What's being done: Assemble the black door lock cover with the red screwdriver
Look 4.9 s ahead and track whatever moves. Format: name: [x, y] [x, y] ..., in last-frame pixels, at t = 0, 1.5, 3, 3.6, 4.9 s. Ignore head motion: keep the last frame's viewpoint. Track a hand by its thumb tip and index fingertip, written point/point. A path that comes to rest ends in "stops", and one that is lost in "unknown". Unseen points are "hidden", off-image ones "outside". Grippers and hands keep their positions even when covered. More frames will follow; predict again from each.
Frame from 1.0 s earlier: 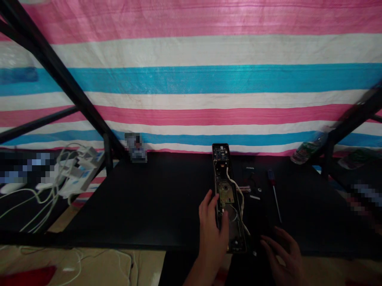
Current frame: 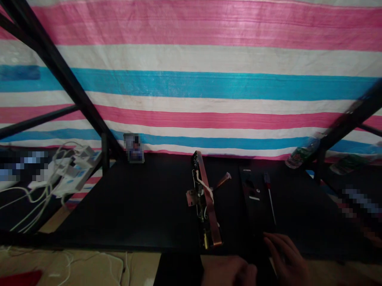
open door lock body with wiring: [206, 200] [207, 199] [221, 200] stops
right hand: [265, 241]/[262, 236] [204, 195]/[205, 189] [231, 204]/[237, 191] [209, 201]/[205, 193] [186, 223]/[180, 222]

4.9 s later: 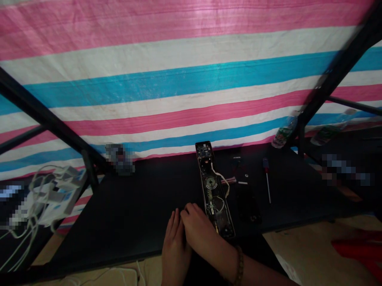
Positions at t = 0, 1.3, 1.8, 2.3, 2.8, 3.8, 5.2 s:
left hand: [185, 232]/[186, 213] [212, 211]/[205, 197] [210, 210]/[203, 196] [206, 210]/[201, 196] [209, 210]/[207, 197] [210, 210]/[203, 195] [211, 210]/[209, 197]
right hand: [185, 221]/[179, 221] [201, 158]/[198, 159] [201, 156]/[198, 161] [190, 165]/[181, 160] [198, 177]/[194, 177] [206, 174]/[204, 174] [196, 168]/[195, 170]

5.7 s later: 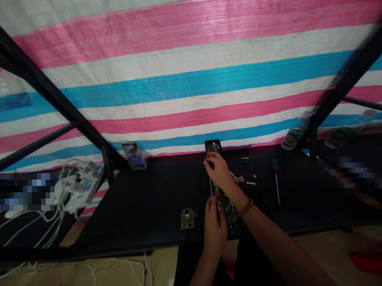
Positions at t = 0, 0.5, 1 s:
right hand: [207, 161]/[204, 162] [221, 160]/[218, 155] [221, 161]/[219, 158]

